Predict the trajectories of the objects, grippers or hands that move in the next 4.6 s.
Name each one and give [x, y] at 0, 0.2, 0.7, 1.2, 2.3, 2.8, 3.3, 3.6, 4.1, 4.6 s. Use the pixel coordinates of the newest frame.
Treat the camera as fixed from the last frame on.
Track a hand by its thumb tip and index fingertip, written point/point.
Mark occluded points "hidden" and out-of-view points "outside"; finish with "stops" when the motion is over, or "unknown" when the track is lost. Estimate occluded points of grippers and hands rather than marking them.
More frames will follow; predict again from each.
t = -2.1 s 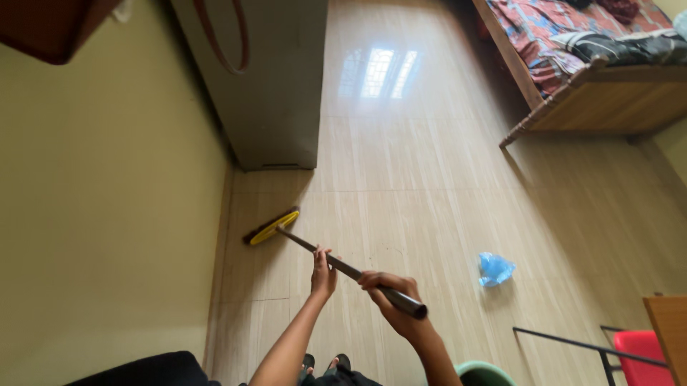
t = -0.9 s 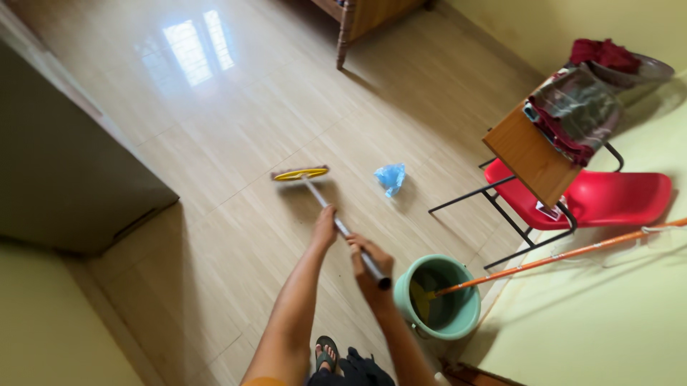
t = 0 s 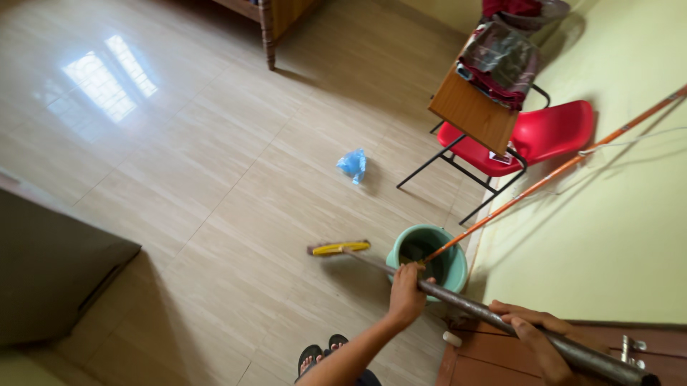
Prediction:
yellow broom with metal handle: [384, 268] [391, 217] [397, 154] [400, 195] [469, 203] [476, 188] [466, 181] [465, 179] [453, 183] [447, 184]
crumpled blue plastic bag: [352, 164] [352, 164] [352, 164] [361, 206] [364, 241] stops
left hand: [429, 276]/[418, 264] [429, 233]/[417, 220] [411, 178]/[404, 170] [421, 230]/[425, 222] [466, 240]/[470, 228] [475, 234]/[481, 217] [455, 213]/[465, 196] [455, 202]/[461, 198] [437, 217]/[449, 207] [442, 210]/[446, 216]
right hand: [518, 320]/[497, 311] [503, 282]/[493, 273] [425, 182]/[423, 177] [453, 237]/[450, 234] [473, 225]/[474, 225] [502, 212]/[503, 209] [455, 201]/[460, 198] [456, 193]/[462, 191] [437, 190]/[443, 190] [430, 181]/[437, 182]

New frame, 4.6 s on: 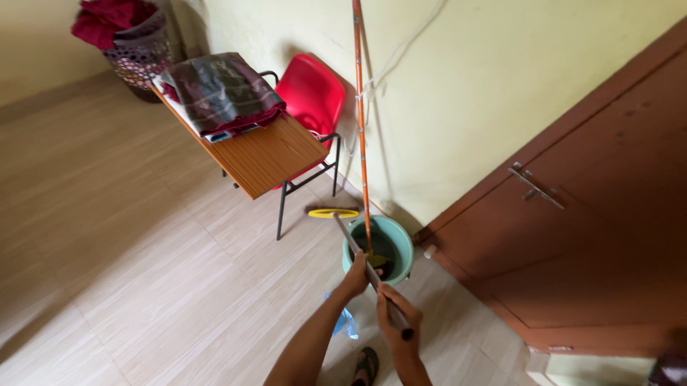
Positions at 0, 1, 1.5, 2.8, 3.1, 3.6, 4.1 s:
yellow broom with metal handle: [356, 250] [363, 307] [393, 379] [413, 352] [467, 381] outside outside
crumpled blue plastic bag: [345, 321] [345, 321] [345, 321] [345, 321] [388, 379] outside outside
left hand: [367, 253]/[369, 248] [391, 325]/[375, 318] [422, 361]/[413, 350] [424, 321]/[411, 313] [477, 348]/[474, 340] outside outside
right hand: [380, 295]/[382, 285] [409, 374]/[405, 363] outside [549, 376]/[537, 368] outside outside outside

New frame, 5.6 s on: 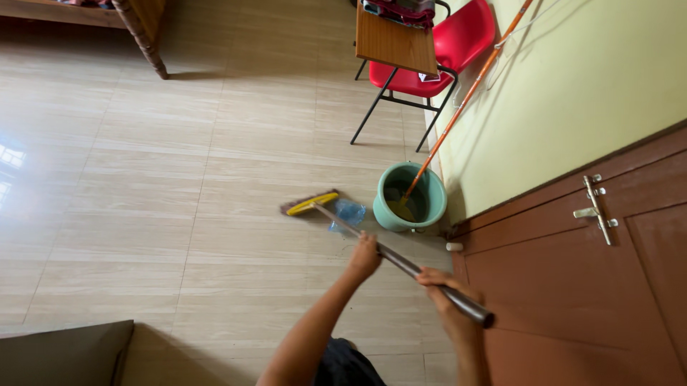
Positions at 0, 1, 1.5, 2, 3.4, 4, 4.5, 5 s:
yellow broom with metal handle: [359, 235] [248, 231] [316, 209] [400, 208] [351, 219] [292, 218] [324, 190] [318, 249]
crumpled blue plastic bag: [348, 216] [348, 216] [348, 216] [348, 216] [348, 216] [348, 216] [383, 162] [422, 206]
left hand: [381, 252]/[374, 236] [287, 238]/[279, 233] [346, 218]/[340, 212] [425, 241]/[418, 234] [340, 261]/[347, 261] [271, 245]/[280, 246] [313, 228]/[328, 226] [293, 297]/[308, 300]
right hand: [428, 283]/[422, 280] [324, 270]/[320, 268] [394, 240]/[392, 239] [495, 248]/[488, 245] [330, 356]/[337, 345] [240, 310]/[252, 308] [250, 192]/[262, 192] [257, 281]/[262, 279]

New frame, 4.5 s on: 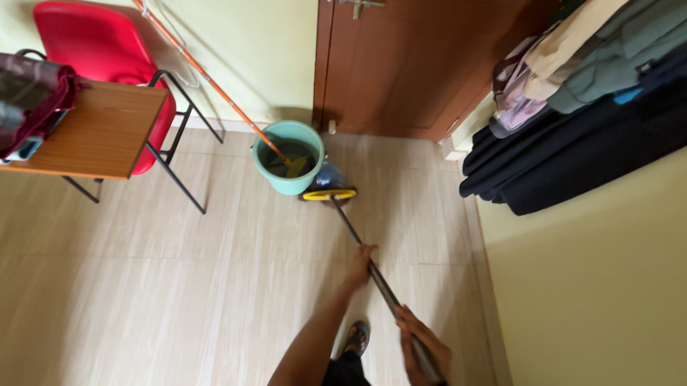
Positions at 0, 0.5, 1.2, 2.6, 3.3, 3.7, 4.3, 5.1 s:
yellow broom with metal handle: [361, 246] [434, 253] [453, 231] [494, 171] [468, 129] [449, 164] [413, 168] [446, 114]
crumpled blue plastic bag: [328, 177] [351, 147] stops
left hand: [380, 259]/[381, 244] [462, 280]/[468, 265] [465, 252]/[469, 250] [510, 198]/[515, 198] [483, 145]/[483, 143] [463, 170]/[461, 163] [431, 169]/[430, 161] [456, 114]/[449, 115]
right hand: [403, 329]/[402, 314] [515, 312]/[509, 307] [558, 282]/[551, 282] [596, 165]/[589, 171] [596, 45]/[591, 53] [584, 54]/[583, 72] [520, 94]/[523, 101] [573, 64]/[574, 69]

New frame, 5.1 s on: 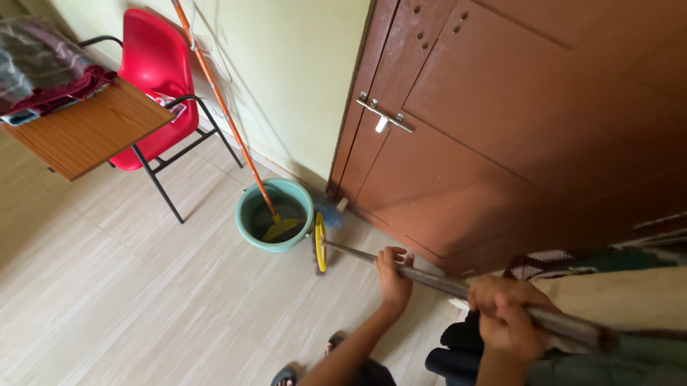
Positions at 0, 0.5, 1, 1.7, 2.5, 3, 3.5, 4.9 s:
yellow broom with metal handle: [375, 259] [334, 299] [293, 337] [290, 348] [332, 323] [307, 303] [330, 289] [362, 218]
left hand: [410, 257]/[402, 255] [363, 303]/[352, 288] [320, 336]/[315, 324] [298, 359]/[306, 342] [328, 339]/[317, 305] [316, 305]/[320, 290] [328, 313]/[334, 292] [365, 239]/[350, 214]
right hand: [502, 299]/[500, 305] outside outside outside [346, 340]/[350, 334] [299, 331]/[304, 323] [338, 301]/[340, 298] [375, 190]/[379, 191]

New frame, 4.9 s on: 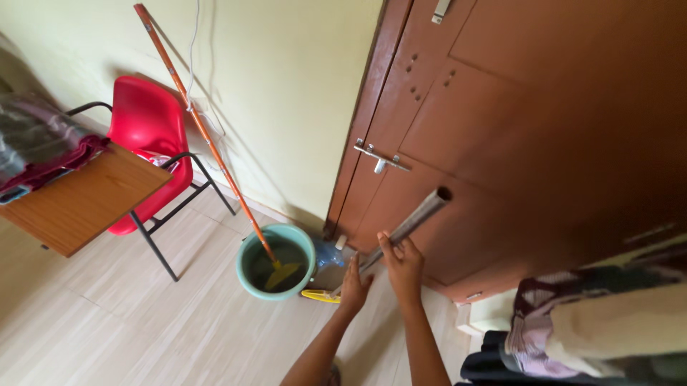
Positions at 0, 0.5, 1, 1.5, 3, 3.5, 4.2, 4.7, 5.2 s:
yellow broom with metal handle: [370, 261] [386, 203] [395, 174] [415, 151] hidden hidden hidden hidden hidden
mop with orange handle: [211, 145] [211, 145] [211, 145] [211, 145] [211, 145] [211, 145] [244, 112] [249, 135] [238, 145]
left hand: [373, 275]/[354, 250] [369, 237]/[359, 219] [356, 222]/[349, 207] [326, 215]/[315, 205] [209, 191]/[199, 174] [217, 151]/[209, 134] [224, 110]/[217, 93] [226, 108]/[223, 96] [227, 94]/[228, 98]
right hand: [383, 236]/[387, 235] [407, 153]/[411, 154] [417, 125]/[426, 130] [352, 178]/[361, 160] [226, 189]/[228, 175] [222, 148]/[223, 136] [226, 91]/[241, 77] [242, 96]/[243, 88] [248, 134]/[248, 135]

